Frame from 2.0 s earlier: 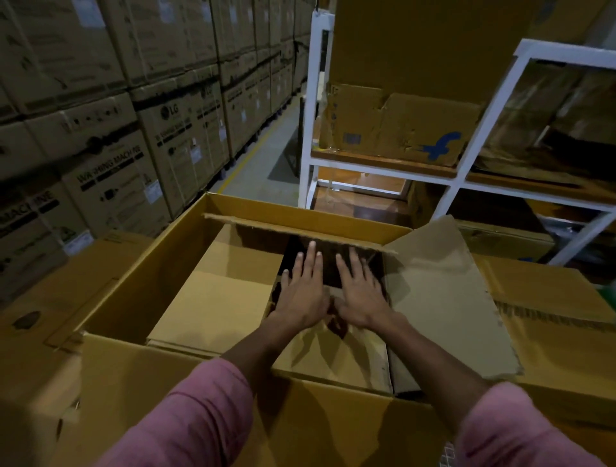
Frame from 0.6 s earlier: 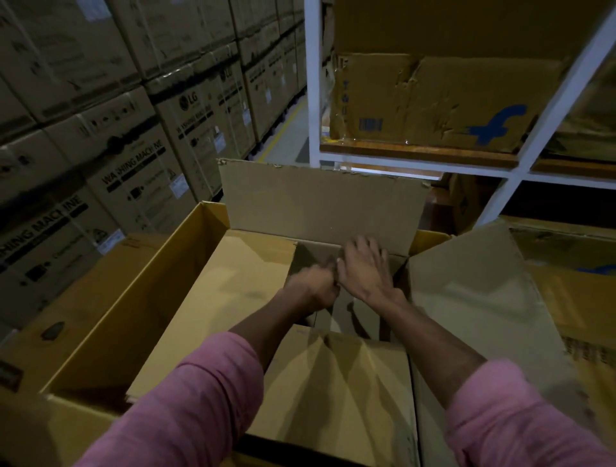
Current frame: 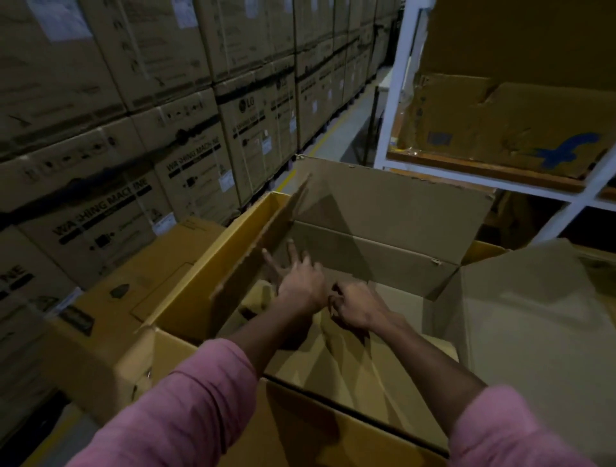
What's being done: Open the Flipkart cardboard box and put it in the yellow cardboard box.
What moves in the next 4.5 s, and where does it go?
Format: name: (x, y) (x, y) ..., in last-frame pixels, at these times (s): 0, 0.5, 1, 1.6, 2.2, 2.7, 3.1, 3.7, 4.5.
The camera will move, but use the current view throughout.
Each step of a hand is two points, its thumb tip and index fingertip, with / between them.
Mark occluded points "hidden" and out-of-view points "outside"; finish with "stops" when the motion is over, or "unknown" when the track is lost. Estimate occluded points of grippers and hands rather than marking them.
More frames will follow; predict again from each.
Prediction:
brown Flipkart cardboard box: (346, 323) (343, 317) (342, 314) (337, 327) (340, 326) (345, 322) (347, 319) (359, 311) (357, 316)
left hand: (324, 287)/(313, 264) (282, 290)/(272, 273) (325, 251)/(319, 258) (308, 333)/(304, 328) (285, 345)/(286, 340) (321, 326)/(315, 313) (345, 302)/(337, 306) (404, 236)/(399, 205) (392, 234)/(389, 224)
right hand: (336, 297)/(337, 296) (339, 306)/(351, 303) (347, 277)/(349, 291) (316, 369)/(319, 382) (293, 380)/(289, 396) (360, 351)/(354, 338) (381, 341)/(378, 295) (418, 242)/(429, 209) (421, 243)/(428, 225)

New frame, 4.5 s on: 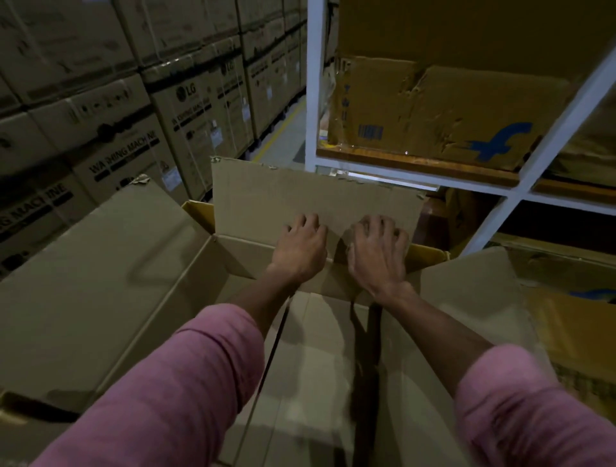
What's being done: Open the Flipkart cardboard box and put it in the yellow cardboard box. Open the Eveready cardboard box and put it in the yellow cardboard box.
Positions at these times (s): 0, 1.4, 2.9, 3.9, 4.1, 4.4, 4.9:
yellow-brown Eveready cardboard box: (582, 356) (582, 356) (598, 400) outside outside outside outside
left hand: (322, 245)/(320, 232) outside (559, 342)/(515, 303) outside outside outside outside
right hand: (354, 252)/(362, 231) outside outside outside outside outside outside

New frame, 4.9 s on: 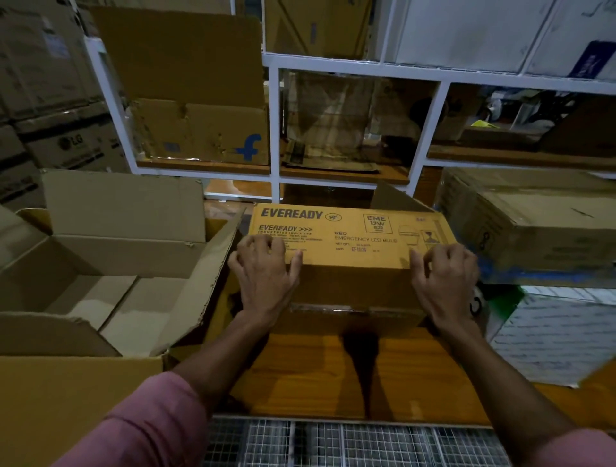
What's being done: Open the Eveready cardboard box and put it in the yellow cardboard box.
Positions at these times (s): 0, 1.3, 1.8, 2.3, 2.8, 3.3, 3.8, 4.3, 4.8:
yellow-brown Eveready cardboard box: (348, 265) (335, 332) (333, 320) (330, 324) (325, 314) (333, 318) (339, 321) (345, 312) (353, 262)
left hand: (296, 252)/(280, 253) (316, 333)/(300, 313) (302, 311)/(287, 296) (287, 255)/(261, 251) (263, 224)/(250, 229) (272, 292)/(273, 288) (301, 309)/(275, 295) (301, 302)/(281, 285) (296, 258)/(276, 236)
right hand: (416, 252)/(430, 262) (391, 344)/(394, 346) (367, 321)/(369, 311) (353, 297)/(354, 286) (355, 291)/(357, 285) (375, 283)/(377, 287) (385, 306)/(395, 292) (387, 301)/(399, 285) (404, 243)/(420, 221)

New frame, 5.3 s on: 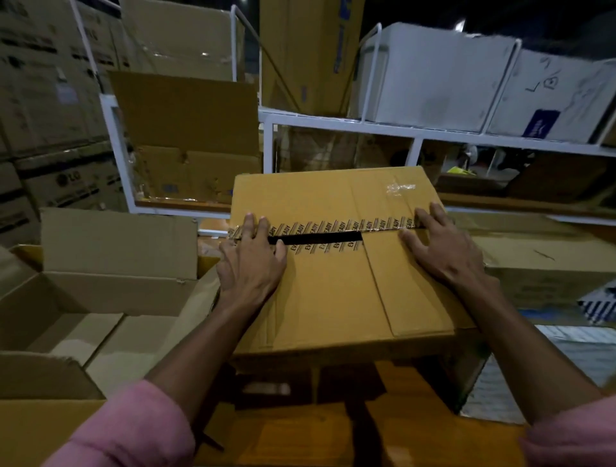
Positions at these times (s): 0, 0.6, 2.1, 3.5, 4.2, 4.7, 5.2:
yellow-brown Eveready cardboard box: (342, 260) (319, 214) (61, 223) (62, 310) (80, 323) (80, 314) (98, 306)
left hand: (280, 239)/(261, 215) (257, 178)/(240, 157) outside (24, 309)/(23, 281) (46, 326)/(35, 328) (60, 306)/(69, 299) (64, 324)/(76, 317)
right hand: (402, 230)/(419, 206) (375, 181)/(391, 166) (117, 190)/(160, 178) (103, 307)/(137, 291) (57, 353)/(74, 344) (88, 298)/(104, 266) (133, 284)/(151, 262)

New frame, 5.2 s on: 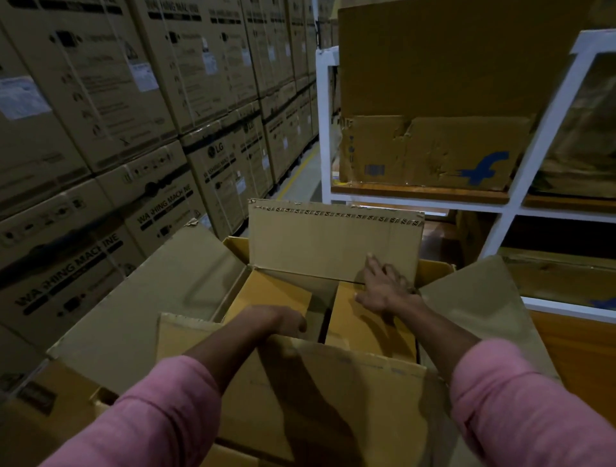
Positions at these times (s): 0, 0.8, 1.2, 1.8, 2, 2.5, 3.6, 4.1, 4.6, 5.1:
yellow-brown Eveready cardboard box: (322, 318) (322, 316) (323, 314) (326, 308) (328, 312) (318, 314) (320, 350) (324, 358) (330, 363) (321, 371)
left hand: (301, 340)/(301, 327) (313, 338)/(310, 329) (337, 322)/(331, 311) (349, 276)/(336, 237) (344, 279)/(335, 240) (318, 334)/(313, 334) (386, 404)/(390, 367) (365, 399)/(367, 352) (359, 303)/(346, 306) (317, 445)/(308, 426)
right hand: (354, 295)/(363, 265) (350, 300)/(358, 280) (361, 291)/(371, 257) (368, 280)/(376, 251) (368, 289)/(370, 263) (332, 319)/(341, 319) (430, 375)/(435, 355) (400, 379)/(405, 356) (384, 391)/(378, 410) (318, 454)/(314, 448)

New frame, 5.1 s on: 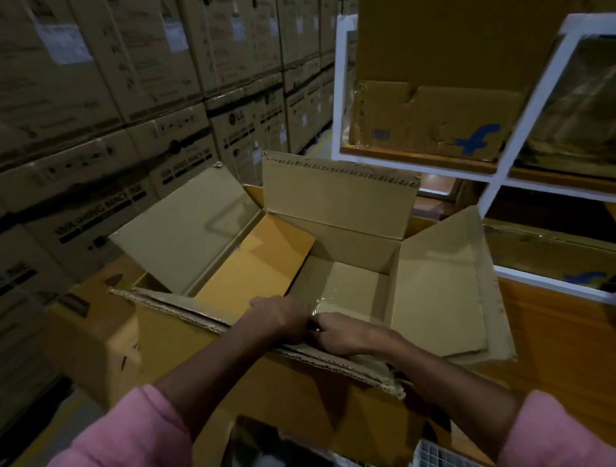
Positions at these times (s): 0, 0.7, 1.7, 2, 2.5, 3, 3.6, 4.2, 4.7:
yellow-brown Eveready cardboard box: (313, 279) (313, 276) (306, 276) (309, 273) (309, 270) (309, 268) (307, 268) (309, 263) (302, 268)
left hand: (303, 327)/(298, 319) (304, 317)/(299, 316) (312, 295)/(307, 295) (318, 279)/(315, 280) (325, 221)/(321, 186) (319, 229)/(325, 206) (270, 207)/(247, 196) (242, 243)/(218, 224) (270, 232)/(261, 210)
right hand: (303, 334)/(300, 335) (318, 330)/(318, 337) (329, 243)/(335, 210) (326, 231)/(333, 202) (327, 232)/(336, 204) (300, 275)/(289, 268) (258, 233)/(255, 215) (235, 253)/(225, 224) (288, 209)/(289, 182)

